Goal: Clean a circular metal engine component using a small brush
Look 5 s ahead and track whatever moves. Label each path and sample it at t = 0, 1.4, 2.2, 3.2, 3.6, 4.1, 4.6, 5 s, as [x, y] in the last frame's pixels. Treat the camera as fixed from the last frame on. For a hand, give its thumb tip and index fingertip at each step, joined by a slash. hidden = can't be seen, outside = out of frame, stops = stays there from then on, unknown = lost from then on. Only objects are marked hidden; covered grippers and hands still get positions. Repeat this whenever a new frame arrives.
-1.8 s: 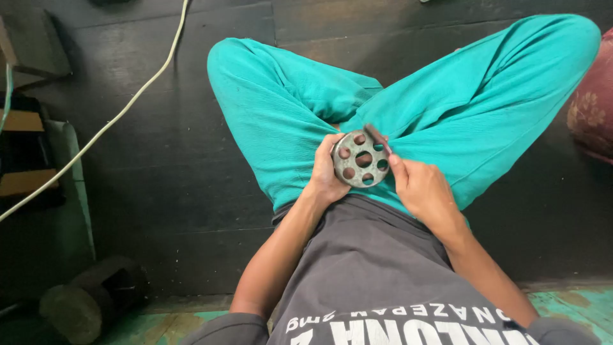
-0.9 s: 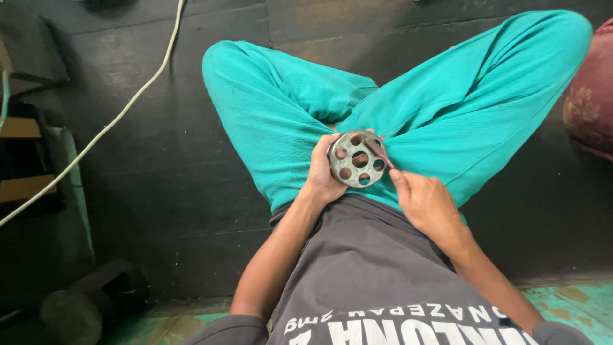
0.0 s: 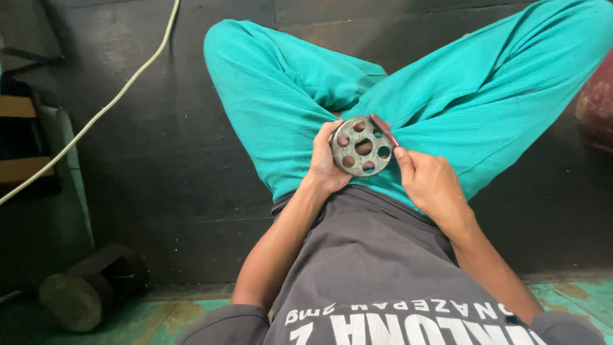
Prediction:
round metal engine part with holes: [362, 147] [362, 144] [381, 131] [375, 137] [371, 145] [369, 146] [373, 146] [376, 144]
small brush with pink handle: [388, 134] [377, 143] hidden [392, 141] [395, 153] [405, 150] [401, 141] [406, 139]
left hand: [343, 111]/[347, 134] [347, 106]/[358, 120] [358, 101]/[382, 105] [359, 103]/[358, 125] [363, 110]/[389, 113] [366, 110]/[386, 119] [359, 117]/[396, 125] [369, 104]/[377, 124]
right hand: [402, 150]/[410, 180] [388, 159]/[400, 186] [227, 304]/[249, 279] [409, 160]/[407, 175] [417, 167]/[415, 186] [419, 165]/[417, 178] [418, 160]/[425, 186] [423, 157]/[430, 183]

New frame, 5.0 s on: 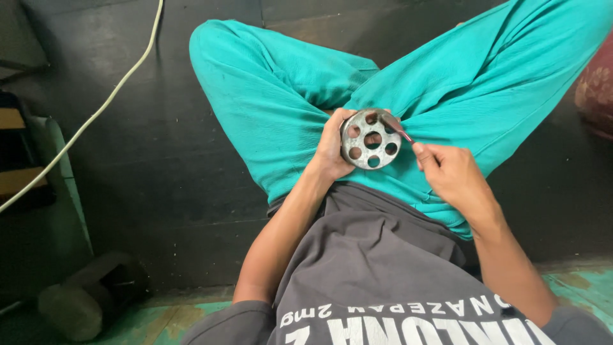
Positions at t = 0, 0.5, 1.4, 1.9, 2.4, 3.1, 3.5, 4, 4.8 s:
round metal engine part with holes: [371, 139] [372, 135] [369, 135] [371, 132] [370, 133] [365, 136] [363, 137] [366, 127] [365, 125]
small brush with pink handle: [401, 132] [400, 134] [398, 130] [394, 133] [391, 138] [386, 125] [383, 121] [381, 123] [380, 118]
left hand: [361, 98]/[371, 118] [362, 93]/[372, 116] [354, 99]/[365, 112] [358, 102]/[370, 111] [355, 96]/[358, 117] [350, 100]/[349, 127] [349, 101]/[366, 110] [356, 90]/[367, 105] [355, 87]/[361, 106]
right hand: [419, 150]/[428, 176] [414, 148]/[422, 175] [414, 151]/[420, 172] [415, 151]/[413, 169] [410, 152]/[410, 172] [401, 140]/[405, 168] [399, 140]/[391, 155] [395, 135]/[392, 165] [393, 131]/[394, 165]

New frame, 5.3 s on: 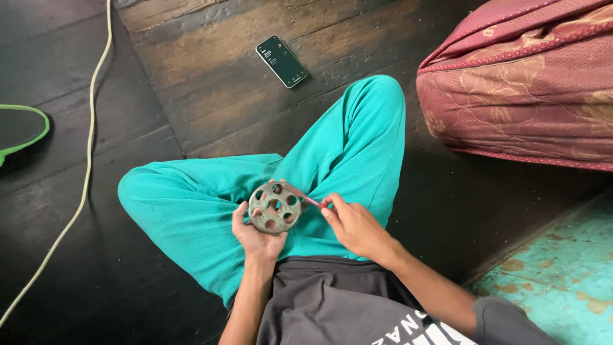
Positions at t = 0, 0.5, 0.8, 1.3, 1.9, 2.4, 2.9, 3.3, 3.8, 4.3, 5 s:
round metal engine part with holes: [274, 207] [273, 207] [272, 209] [272, 206] [287, 205] [274, 201] [278, 208] [277, 204] [276, 210] [276, 209] [276, 225]
small brush with pink handle: [306, 198] [287, 197] [291, 213] [292, 213] [305, 215] [300, 207] [311, 204] [307, 223] [313, 224] [312, 230] [310, 205]
left hand: [243, 191]/[259, 202] [243, 194]/[262, 189] [242, 190]/[263, 184] [242, 190]/[260, 183] [253, 196]/[277, 175] [239, 186]/[267, 176] [243, 199]/[270, 187] [242, 192]/[269, 183] [241, 197]/[268, 188] [242, 197]/[270, 185] [241, 207]/[273, 192]
right hand: [327, 213]/[324, 209] [310, 213]/[293, 199] [322, 233]/[297, 217] [320, 233]/[298, 219] [331, 235]/[311, 217] [326, 221]/[307, 209] [340, 224]/[321, 207] [334, 239]/[314, 226] [341, 238]/[323, 229] [333, 241]/[314, 231] [334, 213]/[324, 211]

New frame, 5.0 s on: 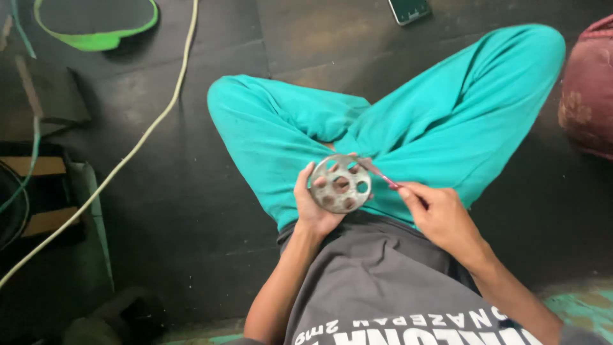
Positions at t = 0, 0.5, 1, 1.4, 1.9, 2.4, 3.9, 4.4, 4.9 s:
small brush with pink handle: [381, 175] [381, 182] [374, 173] [371, 175] [376, 160] [353, 161] [363, 183] [363, 202] [371, 193]
left hand: [311, 154]/[347, 148] [324, 148]/[352, 156] [323, 148]/[344, 163] [327, 149]/[346, 162] [330, 147]/[350, 161] [328, 146]/[352, 154] [332, 149]/[354, 154] [329, 148]/[352, 155] [321, 159]/[358, 154]
right hand: [405, 194]/[394, 188] [397, 193]/[390, 190] [394, 185]/[387, 183] [388, 186]/[383, 185] [397, 175]/[397, 178] [374, 167]/[386, 176] [385, 190]/[393, 201] [386, 209]/[392, 219] [393, 202]/[404, 213]

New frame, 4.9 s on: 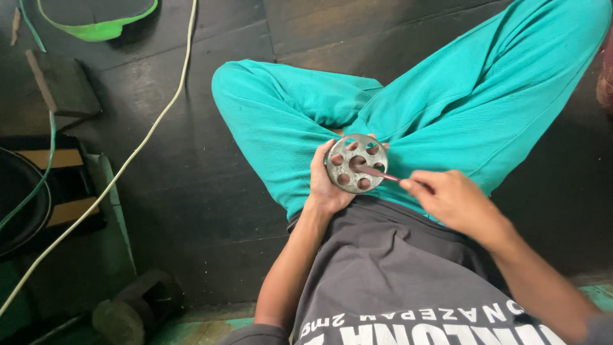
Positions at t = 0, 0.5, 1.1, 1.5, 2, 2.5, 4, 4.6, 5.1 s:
small brush with pink handle: [383, 175] [378, 173] [399, 178] [399, 187] [401, 184] [405, 174] [387, 153] [378, 150] [381, 150]
left hand: [331, 140]/[370, 134] [328, 141]/[368, 133] [326, 133]/[352, 136] [327, 132]/[352, 139] [324, 142]/[363, 135] [325, 142]/[367, 137] [335, 144]/[379, 144] [340, 134]/[364, 139] [339, 133]/[364, 140]
right hand: [406, 185]/[418, 197] [400, 186]/[414, 198] [428, 193]/[437, 208] [426, 200]/[434, 216] [425, 195]/[436, 210] [430, 183]/[441, 202] [412, 163]/[411, 166] [394, 164]/[410, 188] [401, 162]/[420, 186]

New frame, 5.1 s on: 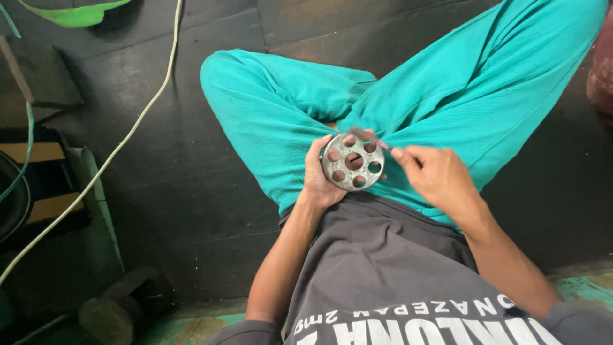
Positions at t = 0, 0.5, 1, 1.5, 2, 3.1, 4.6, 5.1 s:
small brush with pink handle: [376, 141] [376, 140] [376, 146] [380, 151] [379, 155] [390, 155] [391, 168] [395, 170]
left hand: [334, 123]/[360, 130] [335, 126]/[371, 124] [334, 130]/[372, 127] [330, 136]/[372, 130] [335, 131]/[373, 123] [331, 133]/[371, 123] [337, 133]/[375, 125] [338, 141]/[375, 136]
right hand: [396, 153]/[415, 177] [397, 152]/[417, 175] [397, 160]/[414, 183] [400, 162]/[418, 189] [399, 166]/[418, 191] [409, 166]/[425, 194] [410, 178]/[424, 208] [417, 185]/[428, 201]

